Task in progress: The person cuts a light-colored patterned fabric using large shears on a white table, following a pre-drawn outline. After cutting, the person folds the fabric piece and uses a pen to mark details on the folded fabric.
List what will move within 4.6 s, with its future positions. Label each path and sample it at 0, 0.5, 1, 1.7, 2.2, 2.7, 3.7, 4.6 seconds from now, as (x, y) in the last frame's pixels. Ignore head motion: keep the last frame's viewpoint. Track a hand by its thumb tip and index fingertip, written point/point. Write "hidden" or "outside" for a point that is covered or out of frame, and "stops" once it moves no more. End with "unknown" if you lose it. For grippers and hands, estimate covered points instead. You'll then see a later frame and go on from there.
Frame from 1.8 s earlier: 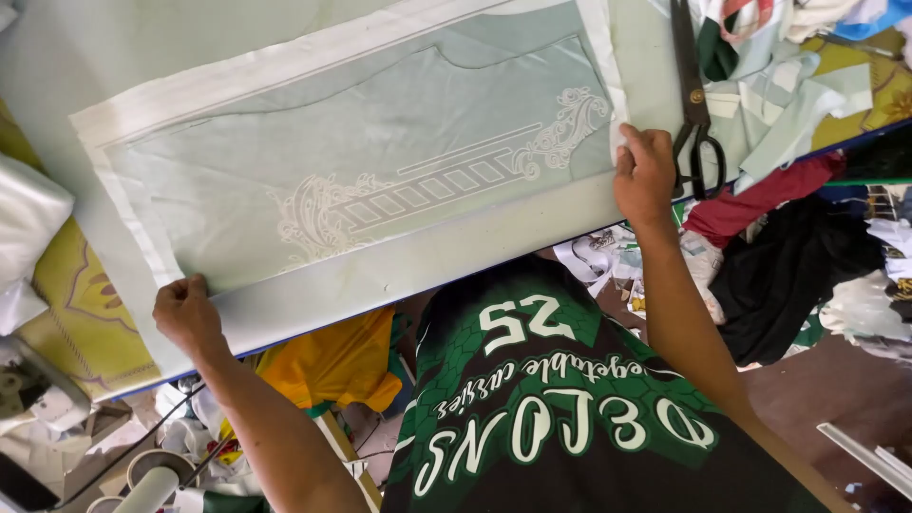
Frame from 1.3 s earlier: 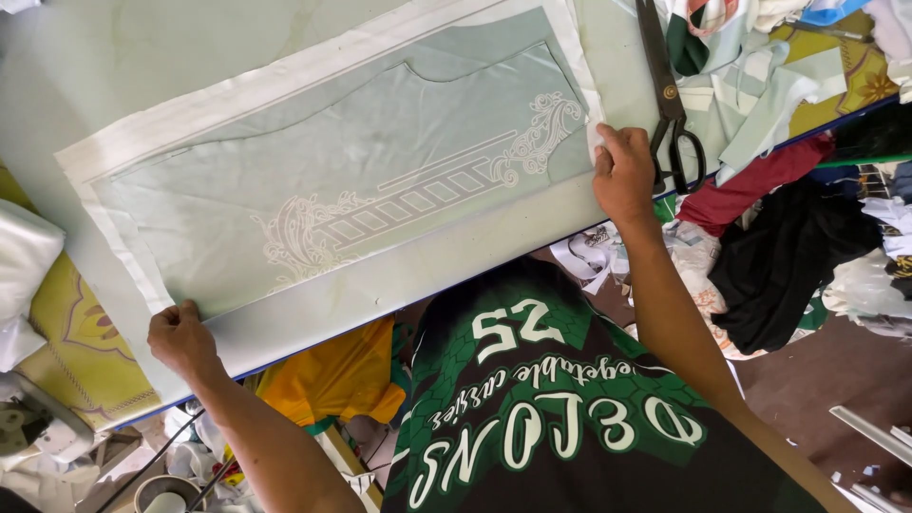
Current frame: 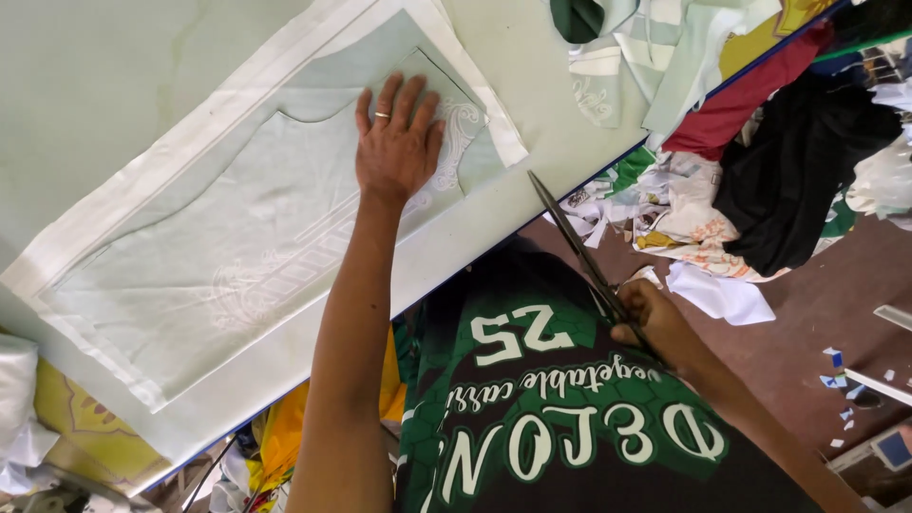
large black shears: (596, 278) (577, 268) (549, 243) (541, 236) (542, 237) (529, 226) (477, 213) (550, 210)
right hand: (607, 333)/(617, 304) (588, 318)/(592, 308) (555, 289)/(563, 284) (541, 283)/(560, 280) (540, 284)/(565, 287) (520, 272)/(544, 279) (455, 254)/(470, 277) (558, 258)/(572, 258)

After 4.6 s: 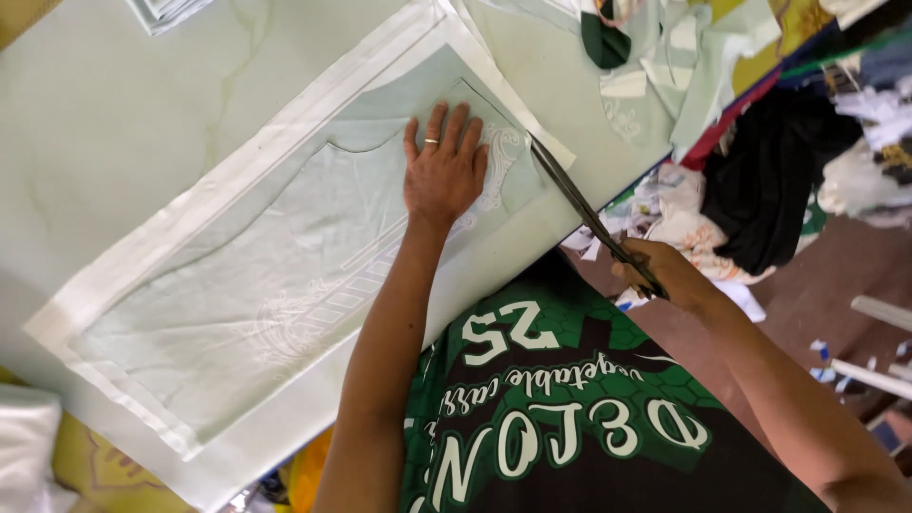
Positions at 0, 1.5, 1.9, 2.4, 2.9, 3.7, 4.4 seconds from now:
large black shears: (596, 225) (556, 160) (550, 153) (542, 143) (544, 125) (528, 13) (500, 42)
left hand: (484, 145)/(477, 122) (486, 149)/(471, 117) (486, 148)/(475, 111) (486, 148)/(477, 108) (500, 145)/(480, 114) (523, 163)/(501, 146) (522, 162)/(500, 145)
right hand: (608, 269)/(618, 269) (572, 207)/(614, 203) (568, 198)/(597, 202) (550, 191)/(585, 193) (567, 171)/(598, 168) outside (569, 35)/outside

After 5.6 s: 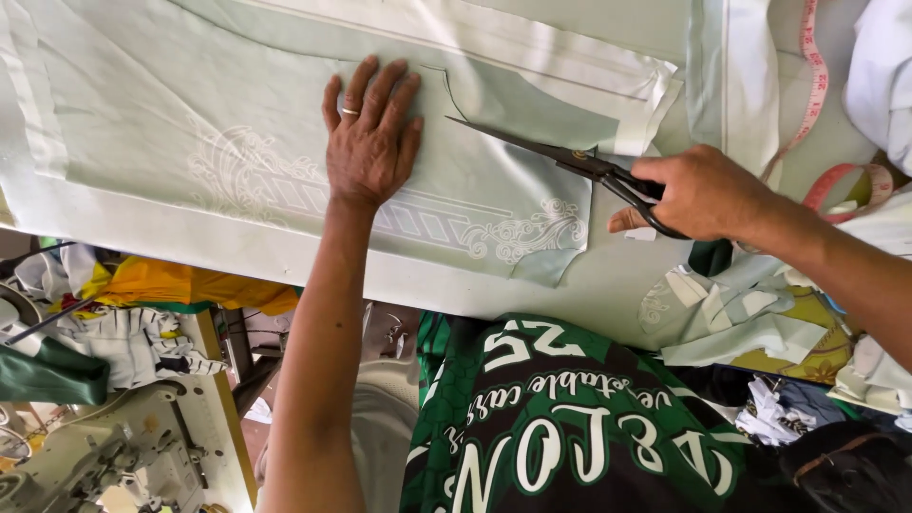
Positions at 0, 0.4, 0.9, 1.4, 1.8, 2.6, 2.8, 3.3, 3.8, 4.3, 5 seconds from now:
large black shears: (587, 165) (544, 175) (507, 181) (469, 173) (473, 178) (636, 155) (716, 180) (678, 218) stops
pale green patterned fabric panel: (306, 143) (306, 143) (306, 143) (306, 143) (306, 143) (306, 143) (306, 143) (306, 143) (287, 118) (267, 128) (266, 138)
left hand: (416, 117)/(415, 76) (414, 115)/(418, 77) (413, 115)/(418, 77) (409, 112)/(410, 73) (403, 120)/(404, 83) (189, 245)/(163, 227) (190, 245)/(167, 229) (203, 251)/(184, 229) (183, 257)/(158, 237) (180, 252)/(159, 233) (121, 184)/(95, 167)
right hand: (613, 233)/(652, 200) (554, 252)/(601, 223) (491, 250)/(541, 247) (433, 234)/(481, 249) (472, 240)/(484, 252) (634, 233)/(675, 218) (683, 245)/(730, 232) (368, 117)/(367, 104) (267, 55)/(271, 48) (240, 58)/(252, 56) (527, 149)/(541, 132)

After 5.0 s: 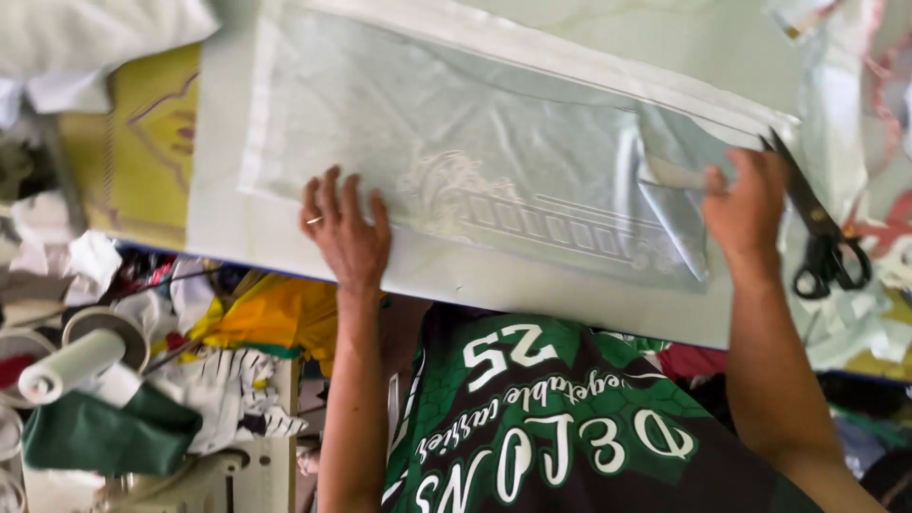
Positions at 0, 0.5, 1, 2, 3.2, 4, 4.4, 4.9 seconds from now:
large black shears: (817, 221) (818, 217) (776, 218) (718, 134) (684, 119) (629, 113) (603, 114) (563, 115)
left hand: (373, 192)/(357, 176) (632, 168)/(631, 142) (642, 163)/(638, 131) (634, 168)/(625, 133) (640, 166)/(626, 130) (637, 165)/(627, 127) (633, 169)/(615, 129) (383, 74)/(364, 47)
right hand: (714, 169)/(729, 155) (822, 272)/(834, 244) (795, 278)/(805, 238) (769, 157)/(764, 149) (739, 149)/(772, 118) (669, 156)/(710, 122) (640, 160)/(677, 126) (594, 165)/(635, 141)

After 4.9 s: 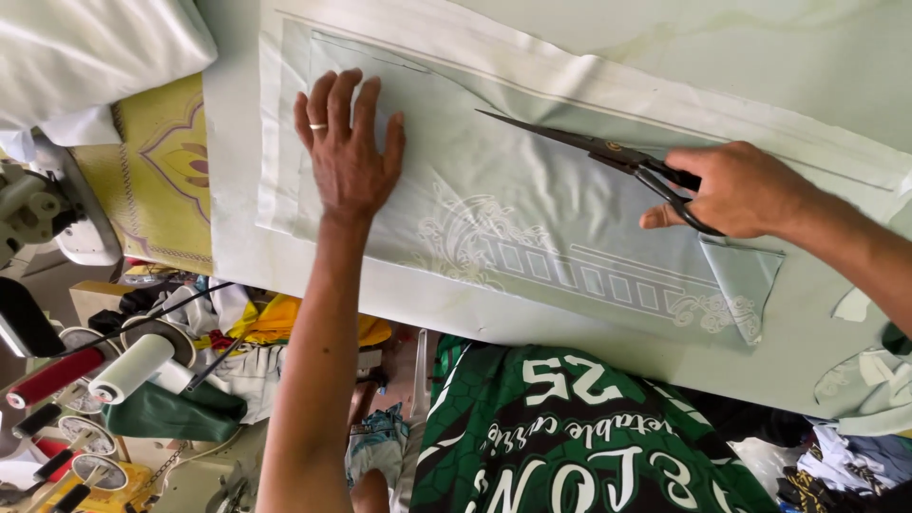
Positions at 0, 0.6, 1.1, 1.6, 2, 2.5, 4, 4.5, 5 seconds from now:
large black shears: (613, 154) (580, 150) (559, 133) (528, 115) (516, 108) (492, 87) (358, 40) (778, 181) (876, 468)
bunch of white and green fabric offcuts: hidden hidden hidden hidden hidden hidden hidden (748, 117) (845, 190)
left hand: (398, 112)/(375, 81) (373, 104)/(355, 76) (368, 101)/(350, 73) (331, 74)/(315, 32) (305, 60)/(310, 51) (301, 80)/(308, 73) (314, 78)/(313, 69) (308, 48)/(296, 27) (859, 256)/(890, 163)
right hand: (641, 228)/(696, 199) (605, 227)/(655, 200) (589, 210)/(629, 178) (556, 178)/(608, 157) (544, 165)/(600, 146) (525, 163)/(581, 117) (386, 117)/(451, 65) (752, 254)/(810, 267) (826, 497)/outside

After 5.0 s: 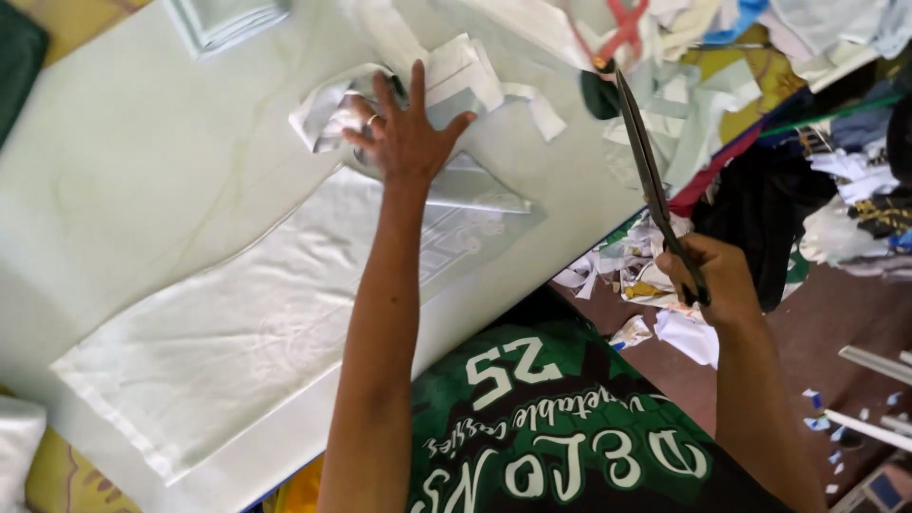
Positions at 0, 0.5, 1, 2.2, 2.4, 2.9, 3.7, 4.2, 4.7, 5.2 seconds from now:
large black shears: (656, 200) (746, 231) (693, 257) (742, 262) (735, 264) (817, 302) (639, 161) (587, 183) (578, 258) (448, 366)
pale green patterned fabric panel: (292, 313) (292, 313) (292, 313) (292, 313) (292, 313) (292, 313) (267, 321) (276, 301) (380, 189) (360, 242)
bunch of white and green fabric offcuts: (413, 100) (495, 72) (537, 108) (565, 119) (557, 104) (759, 251) hidden hidden hidden hidden
left hand: (472, 114)/(414, 64) (545, 93)/(524, 12) (563, 113)/(544, 92) (561, 119)/(562, 74) (566, 153)/(561, 114) (718, 289)/(730, 245) (355, 276)/(368, 257) (410, 223)/(412, 218) (452, 76)/(434, 60) (334, 375)/(296, 358)
right hand: (655, 253)/(674, 276) (728, 274)/(728, 295) (686, 288)/(686, 288) (721, 294)/(730, 327) (717, 296)/(726, 330) (797, 299)/(782, 337) (636, 211)/(643, 224) (601, 236)/(614, 246) (595, 309)/(608, 305) (477, 417)/(488, 392)

